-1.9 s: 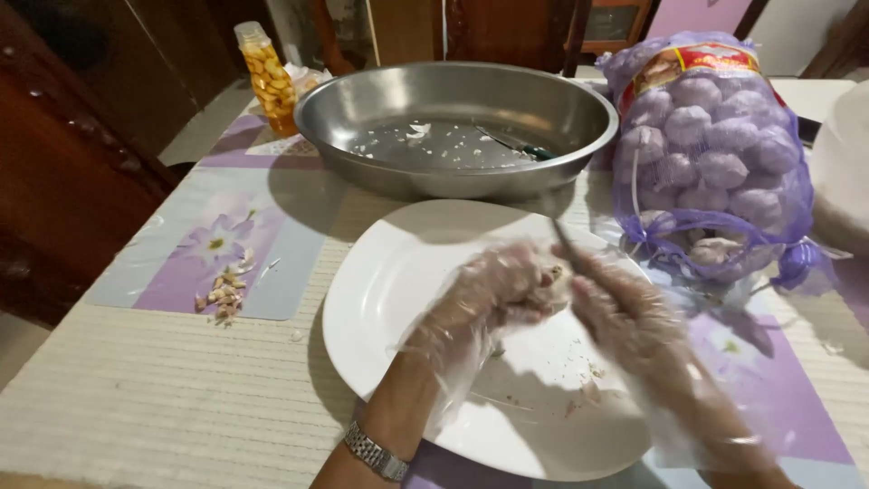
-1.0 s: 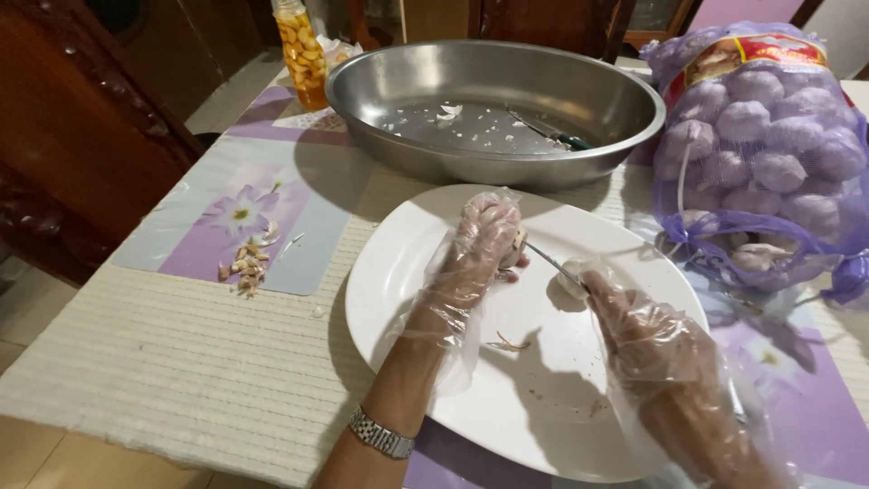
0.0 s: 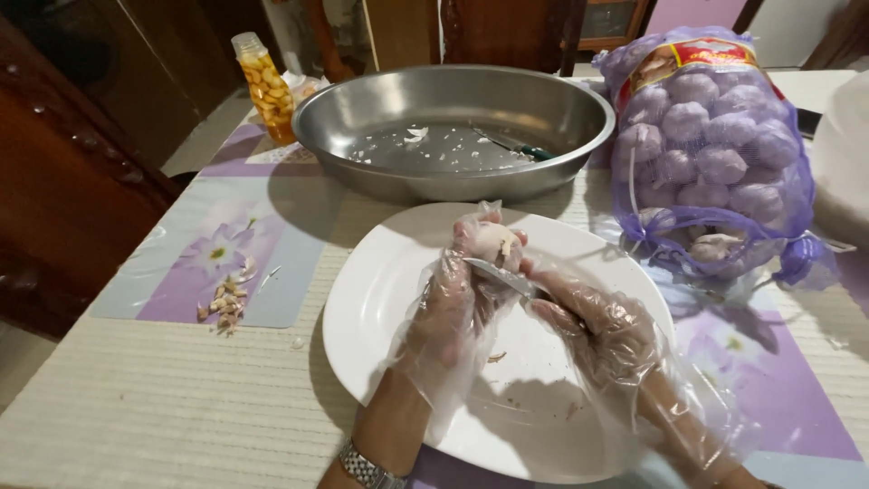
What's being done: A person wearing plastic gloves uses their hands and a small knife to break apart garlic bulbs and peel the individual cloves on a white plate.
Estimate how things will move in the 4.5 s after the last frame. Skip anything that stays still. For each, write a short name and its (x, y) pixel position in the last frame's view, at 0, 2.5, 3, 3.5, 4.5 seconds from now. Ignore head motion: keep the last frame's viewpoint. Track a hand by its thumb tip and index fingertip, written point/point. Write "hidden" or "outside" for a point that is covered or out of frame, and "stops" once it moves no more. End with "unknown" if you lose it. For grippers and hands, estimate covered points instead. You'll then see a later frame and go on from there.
small knife with dark green handle: (520, 284) (551, 264) (549, 309) (547, 367) (547, 367)
garlic bulb: (492, 246) (537, 302) (497, 273) (523, 260) (541, 286)
left hand: (455, 222)/(496, 220) (562, 326)/(565, 282) (505, 278)/(515, 251) (538, 266)/(538, 253) (475, 304)/(516, 295)
right hand: (538, 314)/(538, 273) (584, 284)/(558, 264) (594, 309)/(554, 294) (566, 293)/(575, 222) (560, 308)/(548, 259)

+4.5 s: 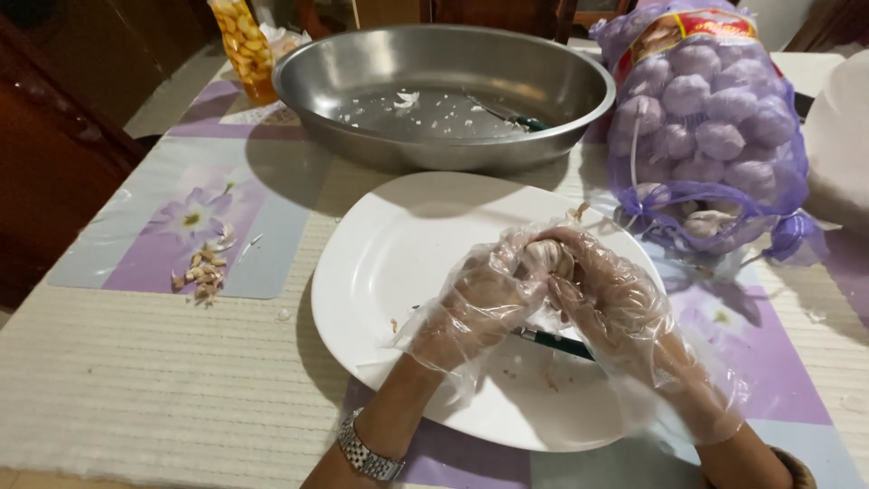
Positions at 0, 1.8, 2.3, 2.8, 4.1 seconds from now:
small knife with dark green handle: (534, 336) (534, 336) (534, 336) (590, 306) (556, 248)
garlic bulb: (545, 259) (562, 255) (500, 233) (459, 205) (519, 238)
left hand: (477, 276)/(519, 269) (559, 283)/(555, 244) (522, 254)/(516, 211) (481, 214)/(472, 185) (469, 257)/(510, 243)
right hand: (563, 282)/(552, 232) (574, 279)/(565, 245) (616, 259)/(577, 241) (619, 327)/(596, 304) (588, 308)/(582, 289)

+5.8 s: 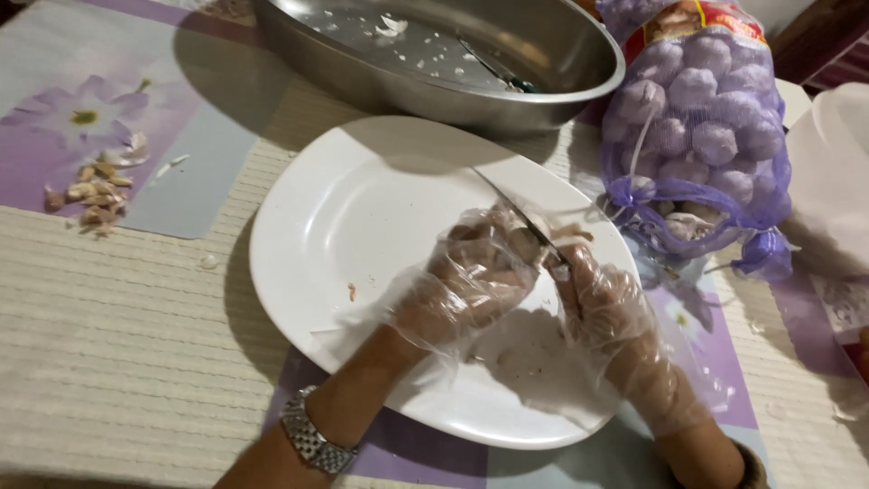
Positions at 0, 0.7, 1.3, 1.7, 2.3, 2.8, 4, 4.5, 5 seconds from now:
small knife with dark green handle: (545, 243) (545, 233) (553, 251) (626, 231) (604, 213) (554, 218) (561, 215) (565, 240) (536, 232)
garlic bulb: (524, 246) (511, 252) (533, 280) (531, 265) (568, 240) (527, 256) (556, 261) (557, 289) (523, 263)
brownish garlic clove: hidden hidden hidden (585, 275) (601, 238) (567, 274) (389, 245) stops
brownish garlic clove: hidden hidden hidden hidden hidden hidden hidden (583, 281) (546, 290)
left hand: (489, 216)/(505, 225) (525, 270)/(541, 269) (539, 285)/(566, 269) (550, 294)/(562, 247) (569, 260)/(579, 229) (567, 270)/(555, 272) (515, 316)/(535, 286) (518, 326)/(563, 285) (453, 304)/(487, 261)
right hand: (567, 259)/(568, 262) (550, 280)/(544, 270) (570, 261)/(553, 262) (597, 249)/(599, 282) (605, 262)/(587, 277) (553, 258)/(546, 258) (531, 284)/(545, 246) (594, 263)/(582, 267) (562, 268)/(562, 248)

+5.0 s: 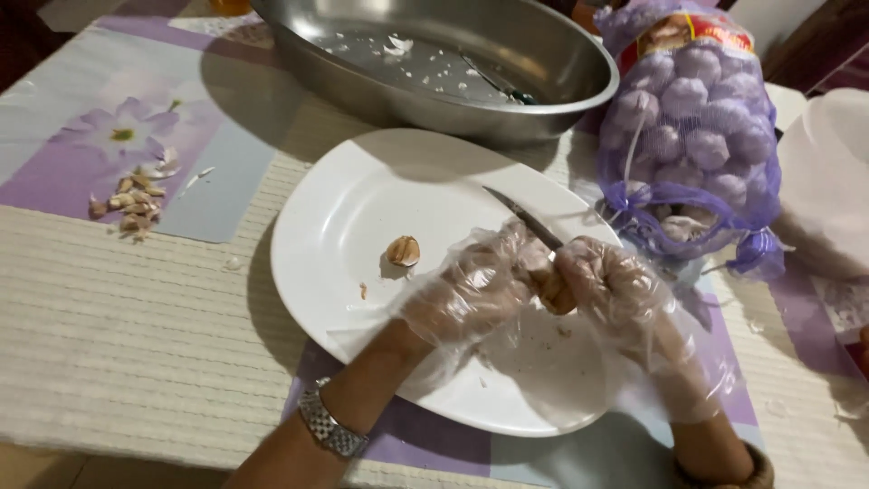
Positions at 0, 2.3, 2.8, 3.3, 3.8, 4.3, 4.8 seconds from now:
small knife with dark green handle: (546, 236) (598, 226) (582, 228) (553, 231) (553, 214) (569, 211) (591, 206)
garlic bulb: (534, 265) (534, 232) (497, 232) (506, 255) (496, 248) (499, 253) (514, 263)
brownish garlic clove: (557, 292) (547, 338) stops
left hand: (468, 302)/(500, 261) (535, 231)/(542, 212) (450, 240)/(488, 221) (466, 267)/(495, 240) (463, 246)/(482, 239) (442, 288)/(479, 232) (499, 272)/(500, 263)
right hand: (572, 270)/(572, 252) (628, 266)/(596, 250) (620, 266)/(595, 254) (610, 309)/(578, 284) (591, 270)/(587, 236) (612, 306)/(605, 259) (619, 238)/(607, 216)

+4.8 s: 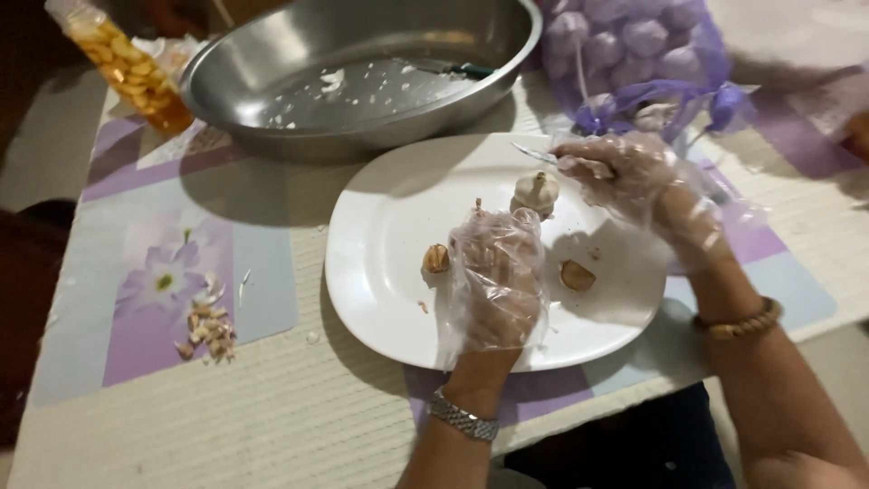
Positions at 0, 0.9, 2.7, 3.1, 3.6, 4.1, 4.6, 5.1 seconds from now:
small knife with dark green handle: (547, 158) hidden hidden hidden (473, 210) stops
garlic bulb: (502, 238) (528, 187) (492, 204) (517, 206) (528, 216) (512, 213) (528, 222) (530, 217)
left hand: (494, 249)/(491, 243) (497, 186)/(535, 171) (463, 211)/(473, 199) (464, 217)/(496, 204) (485, 209)/(529, 192) (554, 233)/(524, 194) (558, 249)/(555, 217) (591, 223)/(568, 242)
right hand: (581, 176)/(563, 161) (625, 177)/(604, 153) (533, 211)/(491, 206) (590, 240)/(529, 186) (515, 222)/(505, 198) (510, 204)/(486, 193) (542, 218)/(522, 194) (543, 167)/(503, 191)

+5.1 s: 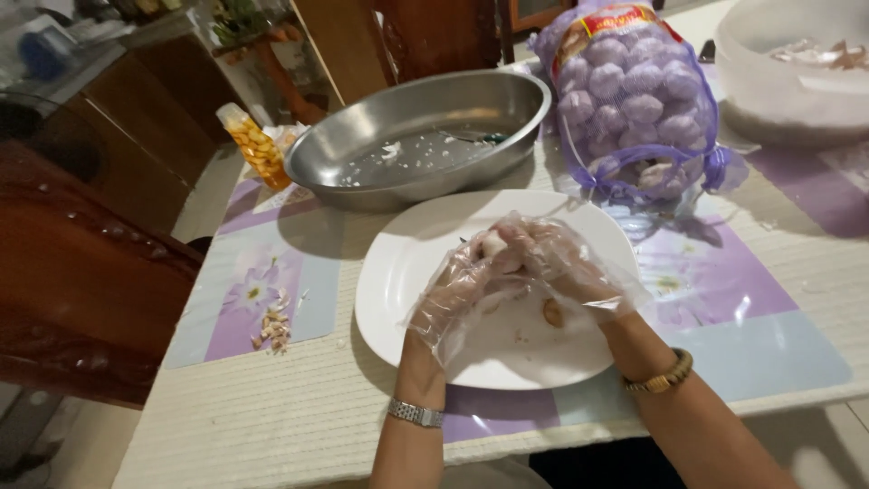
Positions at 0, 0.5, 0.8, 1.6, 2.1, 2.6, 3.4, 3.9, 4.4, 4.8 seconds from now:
garlic bulb: (494, 247) (485, 243) (489, 251) (482, 253) (482, 255) (485, 258) (491, 263) (474, 261) (494, 259) (487, 248)
left hand: (521, 248)/(510, 262) (489, 240)/(492, 231) (495, 253)/(501, 243) (471, 237)/(487, 257) (489, 242)/(496, 260) (469, 226)/(504, 233) (484, 226)/(509, 250) (454, 216)/(497, 260) (513, 264)/(486, 230) (494, 256)/(496, 239)
right hand: (511, 210)/(489, 231) (494, 239)/(486, 235) (513, 242)/(502, 231) (527, 278)/(509, 251) (471, 276)/(487, 244) (489, 263)/(470, 219) (491, 252)/(477, 240) (483, 269)/(464, 234) (480, 274)/(473, 235) (498, 255)/(480, 222)

